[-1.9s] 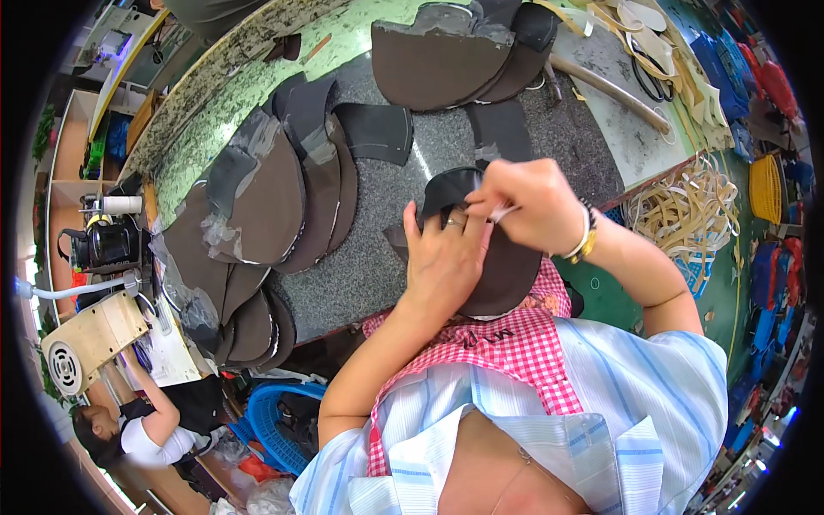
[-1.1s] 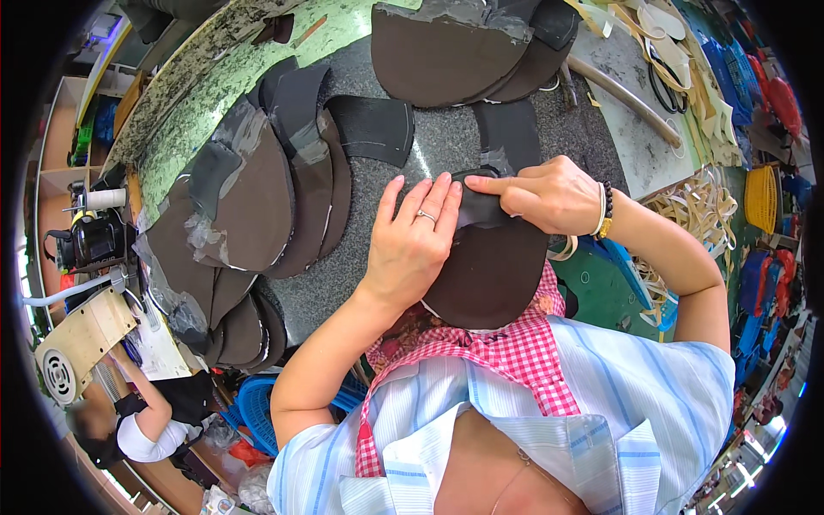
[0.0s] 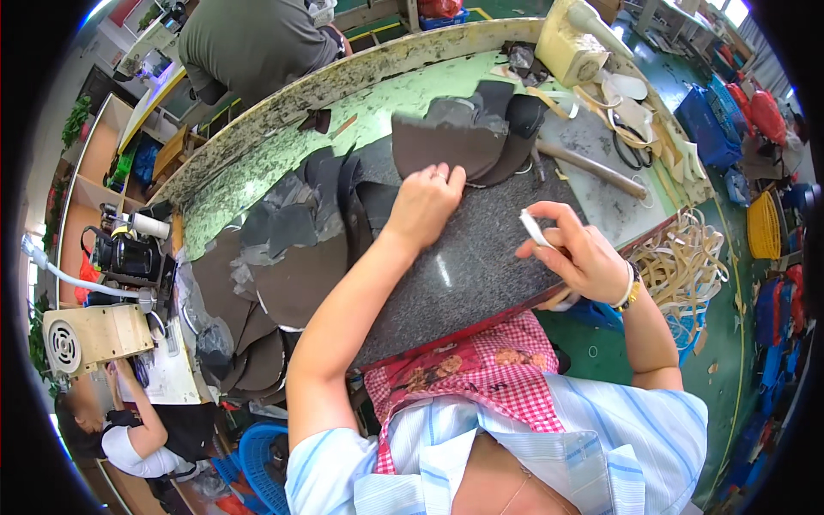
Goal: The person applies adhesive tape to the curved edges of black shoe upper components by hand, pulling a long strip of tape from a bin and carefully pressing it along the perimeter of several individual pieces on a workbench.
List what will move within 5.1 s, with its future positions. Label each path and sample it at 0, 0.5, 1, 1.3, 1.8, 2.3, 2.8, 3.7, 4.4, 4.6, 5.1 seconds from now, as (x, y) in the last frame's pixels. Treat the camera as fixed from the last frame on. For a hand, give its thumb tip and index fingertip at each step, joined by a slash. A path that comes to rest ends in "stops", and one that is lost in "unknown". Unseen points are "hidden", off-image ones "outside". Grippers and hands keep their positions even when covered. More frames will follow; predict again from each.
dark shoe upper with black tongue: (448, 144) (472, 214) (474, 221) (477, 223) (475, 303) (481, 301) (483, 299) (483, 283) (481, 310) stops
dark shoe upper with black tongue: hidden hidden hidden hidden (466, 217) (447, 225) (454, 220) (470, 205) (461, 231) stops
white and tan tape strip: (536, 232) (510, 263) (524, 252) (542, 234) (504, 289) (519, 282) (495, 278) (564, 240) (569, 274) (532, 296) (521, 285)
left hand: (452, 195)/(461, 174) (495, 269)/(491, 247) (455, 187)/(444, 160) (458, 191)/(452, 167) (470, 265)/(468, 239) (460, 270)/(462, 234) (464, 254)/(464, 234) (463, 275)/(486, 254) (471, 287)/(494, 276) (471, 298)/(497, 285) (500, 307)/(492, 264)
right hand: (545, 251)/(538, 210) (513, 287)/(503, 251) (529, 263)/(513, 236) (550, 247)/(536, 216) (517, 280)/(511, 274) (472, 250)/(478, 244) (517, 231)/(525, 199) (526, 177)/(523, 180) (577, 226)/(597, 213) (510, 241)/(518, 227) (499, 242)/(501, 213)

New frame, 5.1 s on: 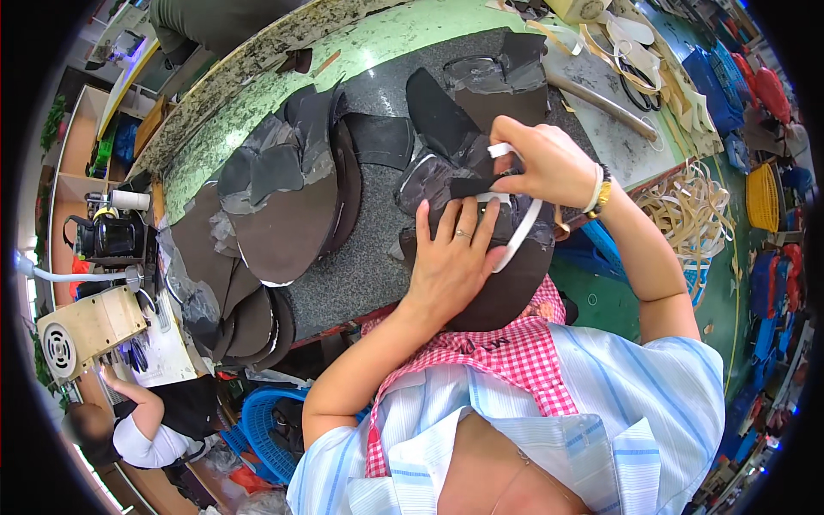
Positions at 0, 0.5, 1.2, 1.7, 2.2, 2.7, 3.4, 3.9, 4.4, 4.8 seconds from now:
white and tan tape strip: (525, 225) (525, 226) (528, 241) (533, 233) (523, 248) (526, 252) (538, 248) (547, 246) (557, 233) (555, 224)
left hand: (502, 251)/(492, 203) (517, 249)/(496, 215) (457, 224)/(469, 197) (453, 233)/(484, 203) (450, 236)/(481, 206) (468, 238)/(495, 203) (470, 243)/(499, 207) (456, 268)/(469, 242) (503, 253)/(507, 229) (504, 247)/(507, 228)
right hand: (499, 178)/(500, 145) (511, 216)/(515, 187) (522, 231)/(525, 218) (516, 244)/(529, 228) (523, 249)/(520, 234) (524, 250)/(530, 238) (535, 268)/(537, 258) (550, 250)/(548, 237) (532, 245)/(551, 228) (528, 242)/(545, 225)

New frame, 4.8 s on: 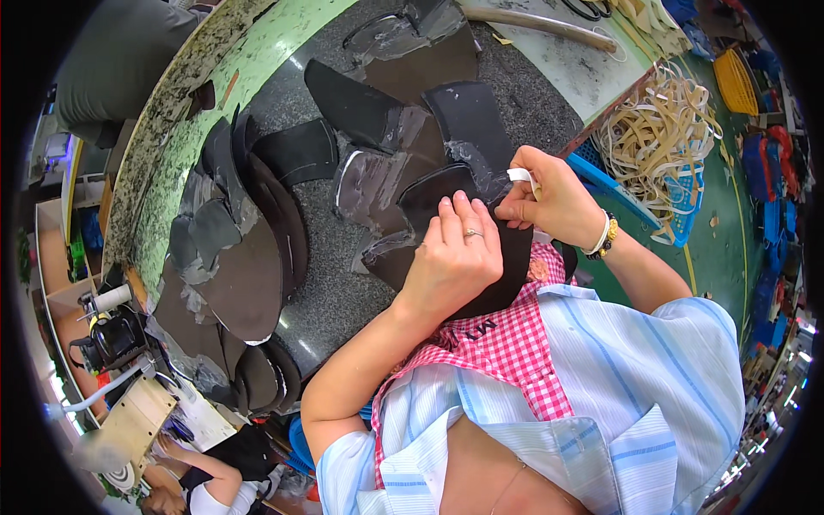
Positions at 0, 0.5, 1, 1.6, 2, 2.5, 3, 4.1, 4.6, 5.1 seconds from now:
dark shoe upper with black tongue: (461, 245) (463, 248) (459, 244) (455, 244) (455, 247) (457, 249) (459, 244) (227, 274) stops
dark shoe upper with black tongue: (397, 167) (397, 167) (397, 167) (397, 167) (397, 167) (397, 167) (397, 167) (429, 257) stops
white and tan tape strip: (524, 179) (522, 193) (528, 190) (513, 178) (487, 183) (497, 183) (468, 168) (486, 219) (450, 248) (458, 191)
left hand: (474, 221)/(470, 200) (465, 229)/(473, 196) (450, 219)/(463, 187) (451, 202)/(456, 192) (455, 206)/(459, 193) (451, 207)/(451, 168) (420, 209)/(413, 186) (395, 185)/(379, 152) (426, 206)/(411, 197) (406, 161)/(383, 138)
right hand: (499, 207)/(514, 183) (493, 211)/(503, 192) (509, 206)/(519, 185) (483, 203)/(499, 176) (477, 208)/(477, 180) (503, 196)/(497, 176) (450, 198)/(459, 165) (488, 246)/(472, 215) (458, 255)/(426, 197) (453, 224)/(432, 106)

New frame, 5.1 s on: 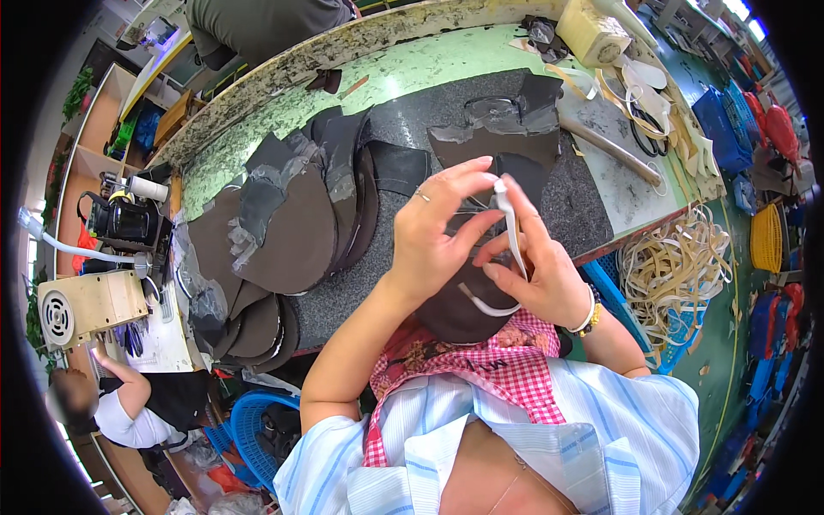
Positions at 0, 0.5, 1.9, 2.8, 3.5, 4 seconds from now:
white and tan tape strip: (512, 245) (492, 262) (484, 277) (496, 275) (503, 199) (528, 229)
left hand: (487, 207)/(484, 184) (477, 217)/(474, 215) (464, 248)/(466, 225) (480, 247)/(476, 236) (496, 281)/(494, 241) (465, 258)/(477, 228)
right hand: (498, 268)/(519, 178) (481, 271)/(493, 187) (487, 244)/(489, 240) (500, 255)/(509, 235) (485, 213)/(503, 194) (506, 248)/(529, 224)

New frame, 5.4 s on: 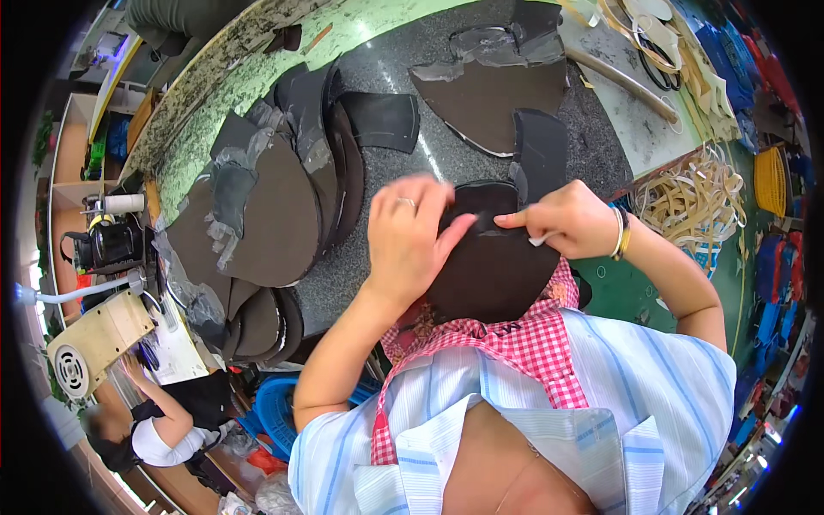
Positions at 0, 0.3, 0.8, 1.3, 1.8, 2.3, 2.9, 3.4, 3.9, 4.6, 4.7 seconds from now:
dark shoe upper with black tongue: (487, 255) (401, 236) (265, 194) stops
dark shoe upper with black tongue: (493, 90) (493, 90) (493, 90) (481, 172) (477, 260) (483, 258) (487, 258) (494, 246) (493, 250) stops
white and tan tape strip: (541, 239) (595, 226) (590, 208) (658, 219) (495, 230) (499, 207) (508, 182) (496, 148) (527, 168) (498, 235) (523, 255)
left hand: (462, 224)/(451, 199) (334, 227)/(281, 210) (485, 98)/(465, 56) (462, 127)/(465, 87) (469, 212)/(468, 178) (469, 203)/(467, 180) (478, 217)/(480, 202) (512, 228)/(510, 186) (489, 224)/(496, 198) (457, 218)/(475, 186) (459, 230)/(474, 199)
right hand: (541, 235)/(520, 226) (575, 200)/(562, 192) (572, 192)/(566, 179) (626, 200)/(625, 190) (480, 202)/(483, 197) (521, 213)/(524, 155) (512, 176)/(525, 172) (498, 142)/(513, 122) (516, 192)/(535, 163) (531, 223)/(531, 211) (537, 225)/(537, 217)

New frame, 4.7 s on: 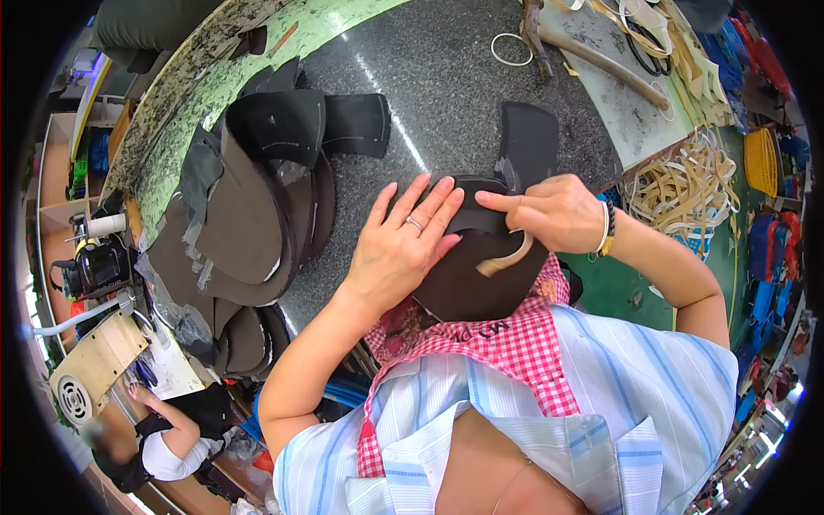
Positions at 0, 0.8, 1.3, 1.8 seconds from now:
dark shoe upper with black tongue: (474, 255) (228, 238) (222, 219) (373, 26)
white and tan tape strip: (509, 257) (481, 161) (414, 216) (501, 156)
stack of dark shoe uppers: (296, 206) (296, 206) (249, 181) outside
left hand: (440, 234)/(454, 201) (197, 230)/(159, 219) (246, 229)/(210, 221) (388, 60)/(333, 21)
right hand: (523, 225)/(523, 217) (407, 127)/(413, 116) (246, 193)/(253, 108) (411, 9)/outside

